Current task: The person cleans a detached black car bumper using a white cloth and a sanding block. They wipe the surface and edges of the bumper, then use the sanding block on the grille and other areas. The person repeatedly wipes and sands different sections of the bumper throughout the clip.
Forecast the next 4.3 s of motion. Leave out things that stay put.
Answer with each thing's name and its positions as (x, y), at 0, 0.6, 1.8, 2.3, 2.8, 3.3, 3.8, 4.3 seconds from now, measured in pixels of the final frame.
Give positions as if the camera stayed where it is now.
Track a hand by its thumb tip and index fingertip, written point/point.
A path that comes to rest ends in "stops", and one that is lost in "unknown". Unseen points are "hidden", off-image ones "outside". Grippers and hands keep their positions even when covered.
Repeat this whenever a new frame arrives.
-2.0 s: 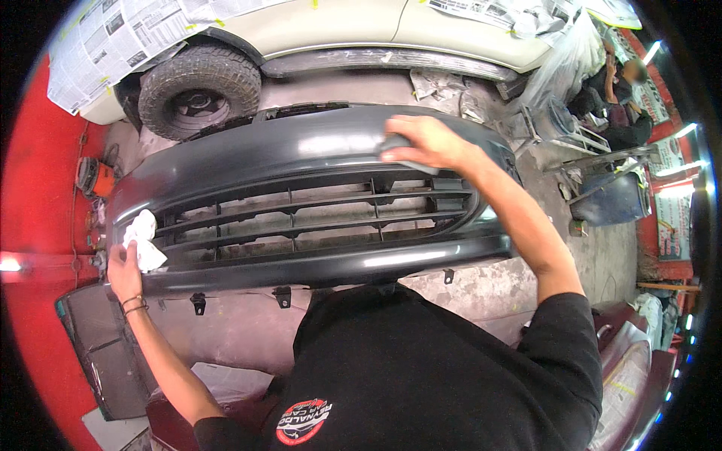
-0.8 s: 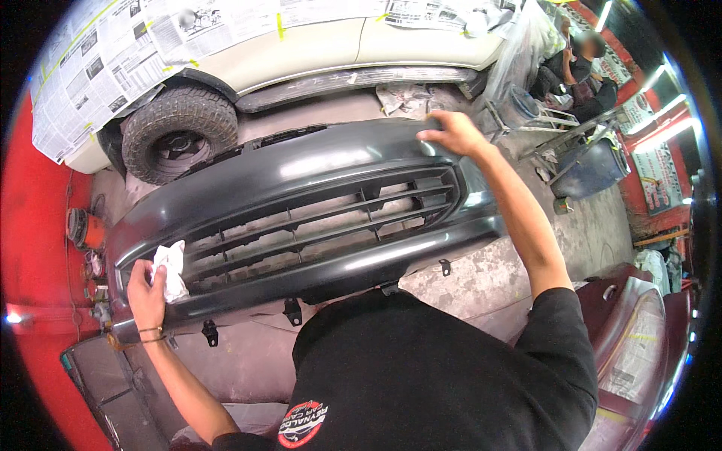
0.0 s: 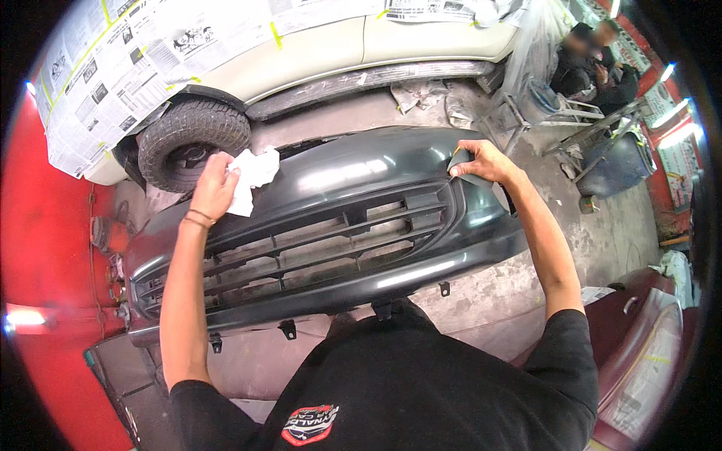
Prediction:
white cloth: (252, 175) (247, 182) (211, 194) (215, 192) (211, 191) (249, 189) (348, 160) (325, 162)
grey and yellow sandpaper block: (463, 163) (445, 155) (423, 141) (440, 143) (449, 145) (457, 146) hidden hidden
left hand: (233, 173)/(228, 164) (235, 181)/(228, 178) (196, 194)/(191, 193) (200, 193)/(194, 190) (197, 192)/(194, 179) (245, 195)/(234, 173) (348, 167)/(330, 144) (332, 168)/(312, 147)
right hand: (451, 175)/(450, 158) (438, 162)/(437, 142) (404, 143)/(419, 127) (424, 144)/(436, 129) (373, 176)/(381, 143) (439, 141)/(456, 131) (466, 138)/(467, 135) (441, 142)/(442, 139)

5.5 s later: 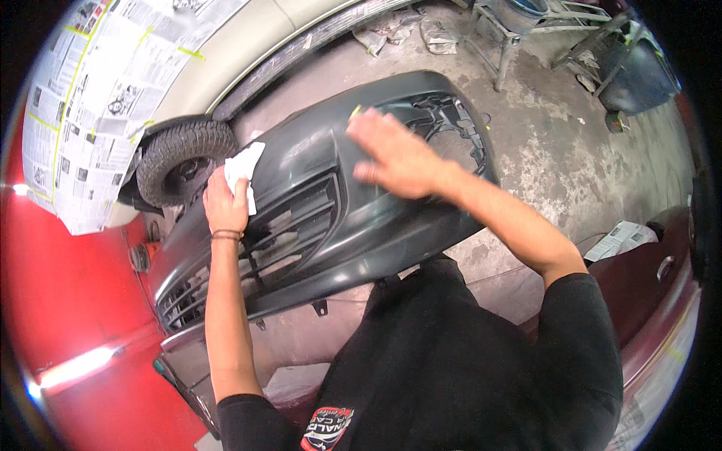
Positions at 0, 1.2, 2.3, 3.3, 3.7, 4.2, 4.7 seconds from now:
white cloth: (243, 170) (223, 172) (216, 265) stops
grey and yellow sandpaper block: (367, 126) (394, 199) (327, 312) hidden hidden (416, 236) (456, 197)
left hand: (242, 178)/(228, 166) (214, 179)/(215, 174) (322, 322)/(335, 308) (273, 250)/(263, 237) (251, 249)/(246, 243) (263, 237)/(253, 225) (597, 276)/(602, 259)
right hand: (359, 171)/(355, 127) (419, 199)/(415, 175) (343, 320)/(366, 295) (455, 230)/(453, 206) (402, 257)/(394, 236) (417, 249)/(404, 223) (462, 212)/(457, 189)

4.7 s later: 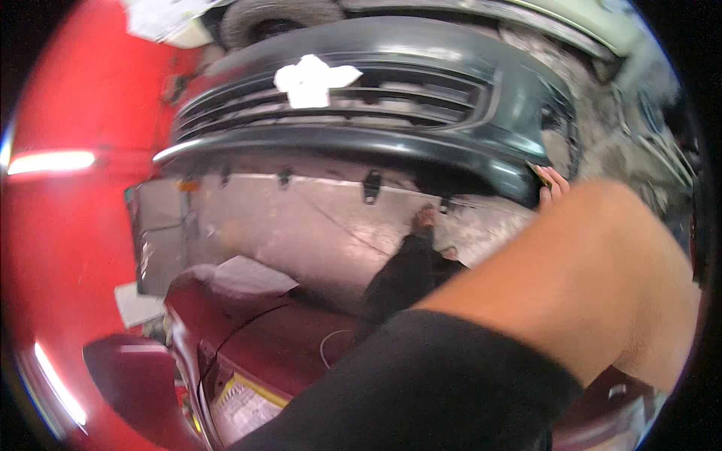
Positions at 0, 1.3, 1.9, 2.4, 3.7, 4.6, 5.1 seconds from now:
grey and yellow sandpaper block: (540, 176) (431, 167) (474, 138) (475, 127) (240, 155) hidden hidden
left hand: (618, 307)/(625, 296) (197, 126)/(199, 125) (179, 128)/(185, 126) (186, 119)/(192, 120) (169, 146)/(175, 143) (163, 140)/(172, 140) (149, 152)/(157, 145)
right hand: (538, 192)/(545, 170) (439, 178)/(422, 154) (489, 153)/(466, 130) (495, 129)/(469, 117) (239, 160)/(244, 149) (342, 136)/(356, 135) (279, 140)/(295, 134)

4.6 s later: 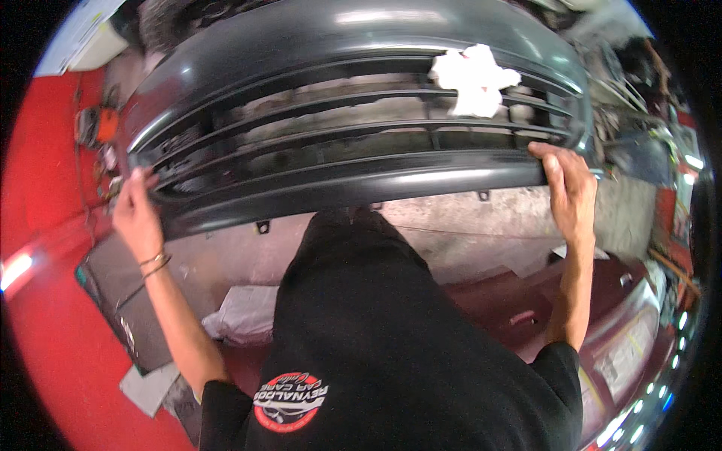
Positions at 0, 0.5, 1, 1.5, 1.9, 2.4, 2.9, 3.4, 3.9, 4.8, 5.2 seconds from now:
grey and yellow sandpaper block: hidden hidden hidden hidden (260, 208) (296, 198) (336, 188) (289, 211) (328, 212) (332, 181) (550, 171)
left hand: (135, 173)/(145, 170) (110, 203)/(117, 186) (130, 215)/(131, 195) (128, 213)/(129, 193) (121, 215)/(121, 189) (138, 187)/(134, 157) (132, 182)/(131, 162) (132, 203)/(134, 170) (136, 204)/(151, 177) (146, 196)/(154, 180) (150, 185)/(154, 175)
right hand: (543, 157)/(534, 149) (489, 158)/(484, 145) (241, 215)/(242, 186) (300, 206)/(291, 174) (269, 223)/(246, 192) (353, 201)/(345, 171) (351, 222)/(321, 183) (301, 236)/(273, 201) (341, 225)/(323, 201) (304, 229)/(298, 194) (532, 185)/(529, 164)

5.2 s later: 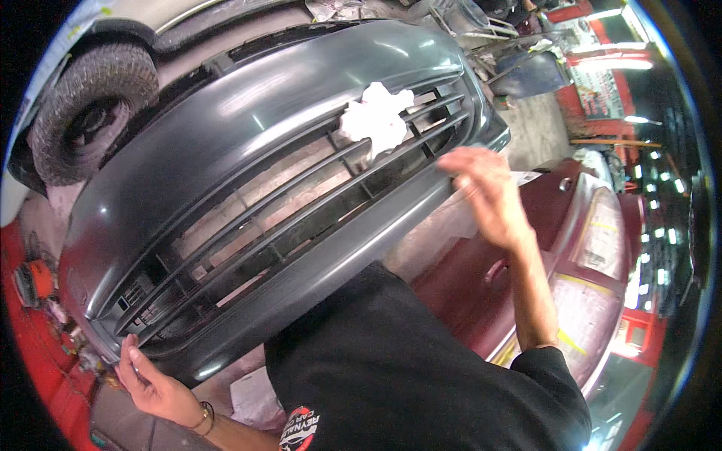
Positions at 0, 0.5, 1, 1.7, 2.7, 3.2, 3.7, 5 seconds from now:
grey and yellow sandpaper block: (468, 163) (489, 141) (499, 129) (491, 126) (434, 61) (427, 50) (422, 45) (423, 51)
left hand: (130, 352)/(125, 338) (366, 198)/(362, 170) (375, 128)/(341, 116) (442, 99)/(433, 75) (430, 70)/(411, 42) unknown
right hand: (458, 184)/(447, 166) (471, 135)/(463, 124) (489, 132)/(487, 119) (483, 139)/(482, 121) (436, 62)/(425, 57) (430, 54)/(416, 47) stops

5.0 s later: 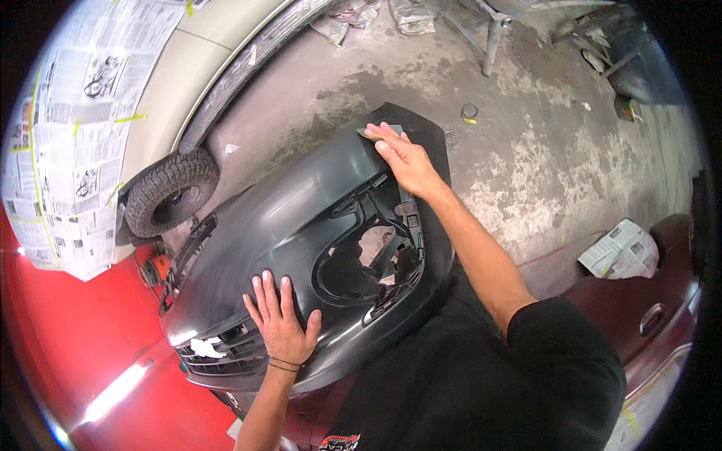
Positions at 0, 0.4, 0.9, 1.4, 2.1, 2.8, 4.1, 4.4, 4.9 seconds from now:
grey and yellow sandpaper block: (381, 136) (417, 149) (428, 159) (415, 135) (450, 181) (495, 346) (485, 224) (440, 211) (427, 245)
left hand: (317, 309)/(283, 276) (315, 308)/(282, 273) (314, 312)/(281, 276) (313, 310)/(279, 273) (308, 298)/(278, 263) (449, 359)/(451, 342) (414, 201)/(397, 191) (410, 143)/(394, 127) (407, 117)/(388, 116)
right hand: (383, 140)/(374, 131) (417, 152)/(411, 140) (431, 165)/(427, 153) (422, 141)/(413, 132) (452, 182)/(444, 181) (518, 343)/(502, 325) (484, 232)/(483, 211) (441, 231)/(441, 208) (417, 269)/(426, 234)

